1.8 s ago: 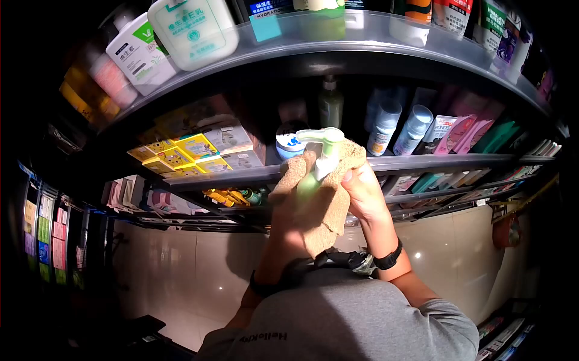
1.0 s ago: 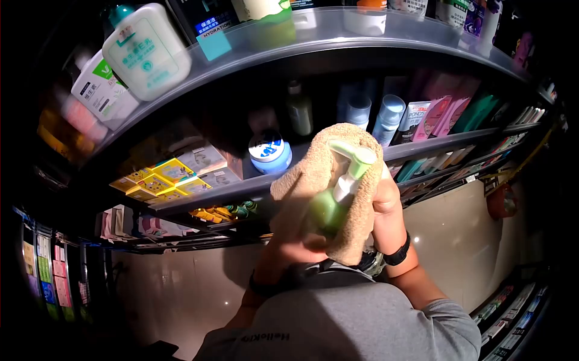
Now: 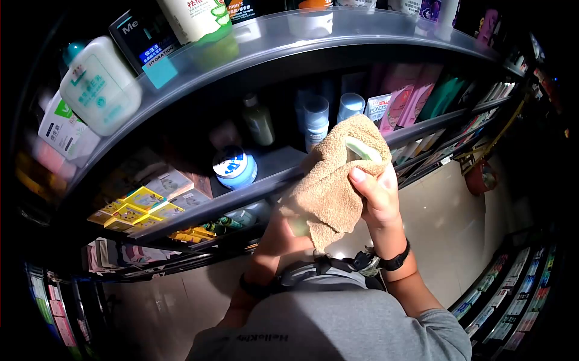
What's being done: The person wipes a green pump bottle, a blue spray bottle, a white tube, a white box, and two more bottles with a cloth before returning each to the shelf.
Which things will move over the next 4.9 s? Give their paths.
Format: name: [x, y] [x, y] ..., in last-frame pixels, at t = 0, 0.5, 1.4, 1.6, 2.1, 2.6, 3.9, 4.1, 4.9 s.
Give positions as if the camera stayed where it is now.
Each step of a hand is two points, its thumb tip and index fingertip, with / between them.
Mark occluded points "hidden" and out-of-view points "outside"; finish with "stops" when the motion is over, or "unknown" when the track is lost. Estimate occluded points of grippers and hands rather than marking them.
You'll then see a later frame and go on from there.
green pump bottle: [324, 199] [321, 201] [298, 196] [288, 203] [269, 195] [284, 191] [271, 189] [271, 189] [255, 203]
beige cloth: [335, 182] [330, 182] [307, 174] [291, 183] [291, 211] [285, 182] [294, 217] [292, 210] [266, 243]
left hand: [324, 224]/[313, 181] [318, 234]/[313, 198] [309, 227]/[287, 203] [304, 223]/[278, 204] [287, 216]/[261, 190] [297, 222]/[276, 203] [289, 228]/[267, 198] [285, 214]/[260, 193] [271, 221]/[238, 197]
right hand: [354, 171]/[345, 132] [345, 183]/[335, 135] [323, 161]/[317, 127] [310, 174]/[299, 138] [283, 214]/[273, 172] [309, 152]/[292, 134] [291, 210]/[259, 171] [282, 204]/[264, 166] [269, 242]/[236, 207]

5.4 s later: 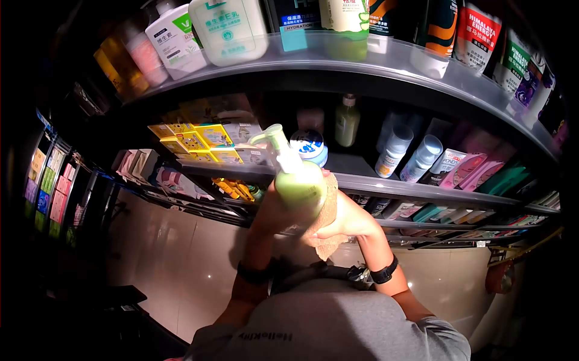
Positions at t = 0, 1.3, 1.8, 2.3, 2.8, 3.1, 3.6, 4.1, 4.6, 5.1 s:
green pump bottle: [299, 185] [286, 160] [288, 168] [262, 171] [270, 177] [282, 180] [275, 168] [278, 173] [290, 199] [316, 207]
beige cloth: [327, 217] [363, 191] [347, 188] [332, 191] [332, 193] [341, 200] [327, 191] [325, 201] [340, 231] [371, 228]
left hand: [316, 202]/[311, 179] [292, 171]/[294, 135] [291, 179]/[296, 143] [262, 180]/[265, 145] [268, 184]/[277, 152] [270, 184]/[295, 161] [257, 172]/[292, 151] [264, 174]/[287, 149] [282, 210]/[305, 174] [313, 224]/[326, 181]
right hand: [313, 231]/[303, 183] [381, 214]/[358, 175] [345, 218]/[337, 174] [339, 214]/[327, 181] [309, 205]/[319, 179] [317, 194]/[325, 169] [309, 191]/[314, 165] [320, 191]/[317, 176] [337, 207]/[337, 192] [365, 224]/[362, 209]

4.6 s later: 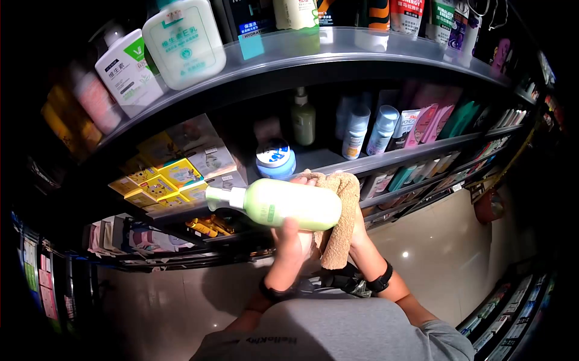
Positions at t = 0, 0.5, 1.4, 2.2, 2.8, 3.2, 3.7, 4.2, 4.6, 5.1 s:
green pump bottle: [287, 204] [315, 201] [365, 198] [324, 217] [305, 205] [309, 220] [296, 239] [284, 245] [279, 249] [268, 242]
beige cloth: [342, 217] [366, 204] [390, 200] [348, 212] [323, 215] [328, 232] [312, 246] [295, 258] [282, 255] [285, 258]
left hand: [286, 215]/[289, 176] [323, 215]/[312, 175] [380, 201]/[362, 178] [342, 237]/[322, 209] [321, 250]/[309, 215] [321, 235]/[311, 207] [299, 238]/[303, 215] [293, 262]/[290, 232] [296, 270]/[285, 241] [282, 253]/[264, 234]
right hand: [330, 197]/[324, 184] [359, 203]/[351, 190] [388, 191]/[370, 178] [342, 209]/[333, 180] [328, 200]/[319, 177] [327, 215]/[323, 191] [307, 231]/[298, 196] [293, 247]/[288, 221] [294, 231]/[287, 220] [279, 253]/[279, 223]

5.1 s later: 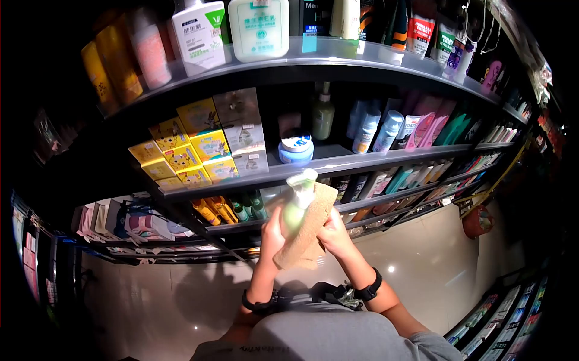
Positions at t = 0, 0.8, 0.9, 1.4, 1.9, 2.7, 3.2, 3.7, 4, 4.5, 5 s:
green pump bottle: [295, 211] [300, 223] [295, 224] [287, 228] [277, 222] [304, 219] [283, 223] [275, 231] [268, 237] [281, 235] [311, 242]
beige cloth: [309, 227] [304, 226] [299, 228] [293, 227] [305, 241] [324, 252] [312, 250] [294, 254] [300, 242] [296, 235] [331, 252]
left hand: [308, 221]/[291, 204] [310, 243]/[304, 216] [304, 244]/[297, 217] [298, 248]/[289, 221] [296, 236]/[274, 210] [279, 230]/[297, 205] [292, 247]/[291, 204] [265, 249]/[263, 220] [276, 255]/[249, 222] [291, 256]/[273, 223] [300, 256]/[304, 229]
right hand: [306, 221]/[305, 196] [317, 206]/[310, 195] [313, 207]/[304, 197] [313, 211]/[306, 191] [289, 240]/[289, 214] [313, 268]/[316, 220] [320, 232]/[303, 225] [295, 247]/[290, 233] [289, 248]/[287, 230] [296, 233]/[292, 216] [333, 245]/[328, 208]

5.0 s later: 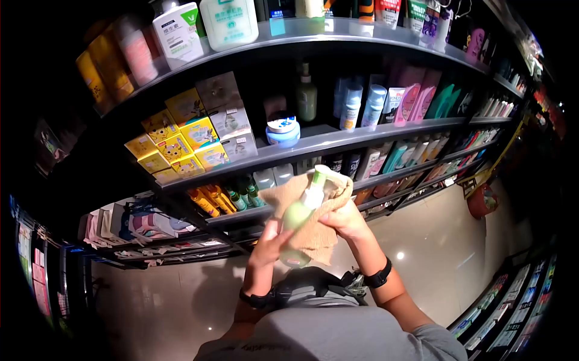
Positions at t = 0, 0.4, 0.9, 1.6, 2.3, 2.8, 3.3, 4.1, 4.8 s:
green pump bottle: [299, 217] [310, 218] [315, 164] [305, 133] [312, 103] [323, 109] stops
beige cloth: [317, 221] [311, 193] [325, 162] [326, 140] [327, 151] [389, 167] [394, 149] [399, 157] [421, 131]
light blue spray bottle with clear cap: [350, 107] [350, 107] [350, 107] [350, 107] [350, 107] [350, 107] [350, 107] [349, 106] [386, 132]
left hand: [288, 229]/[293, 204] [286, 226]/[291, 203] [286, 197]/[301, 181] [313, 131]/[318, 115] [329, 102]/[321, 82] [335, 102]/[328, 93] [326, 98]/[310, 83] [360, 102]/[348, 95] [414, 131]/[376, 120]
right hand: [316, 212]/[311, 178] [325, 175]/[326, 158] [315, 166]/[321, 143] [296, 157]/[311, 121] [332, 139]/[330, 133] [390, 171]/[392, 159] [401, 161]/[392, 146] [405, 159]/[394, 141] [411, 149]/[409, 126]

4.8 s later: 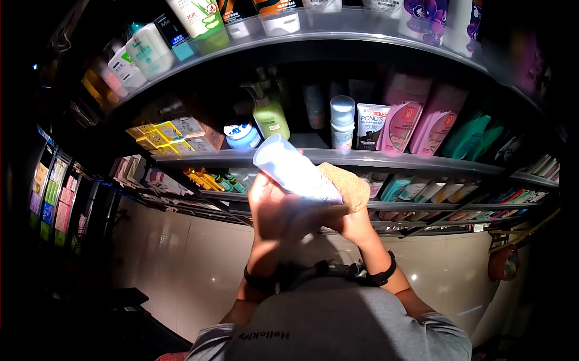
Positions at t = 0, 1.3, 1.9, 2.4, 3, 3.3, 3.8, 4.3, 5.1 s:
beige cloth: [346, 186] [323, 174] [349, 179] [343, 187] [355, 193] [350, 195] [353, 185] [382, 210] [387, 218]
light blue spray bottle with clear cap: [297, 171] [346, 195] [369, 193] [362, 197] [370, 204] [369, 206] [364, 194] [369, 203] [381, 199]
left hand: [297, 190]/[286, 153] [336, 220]/[329, 189] [354, 224]/[345, 196] [343, 228]/[338, 210] [320, 229]/[322, 217] [336, 228]/[336, 220] [360, 225]/[360, 199] [364, 226]/[357, 217] [372, 231]/[362, 221]
right hand: [310, 208]/[318, 176] [320, 221]/[334, 186] [360, 209]/[365, 177] [361, 216]/[358, 178] [382, 234]/[366, 185] [382, 228]/[368, 181] [370, 196]/[368, 169] [399, 186]/[382, 168] [406, 199]/[388, 174]

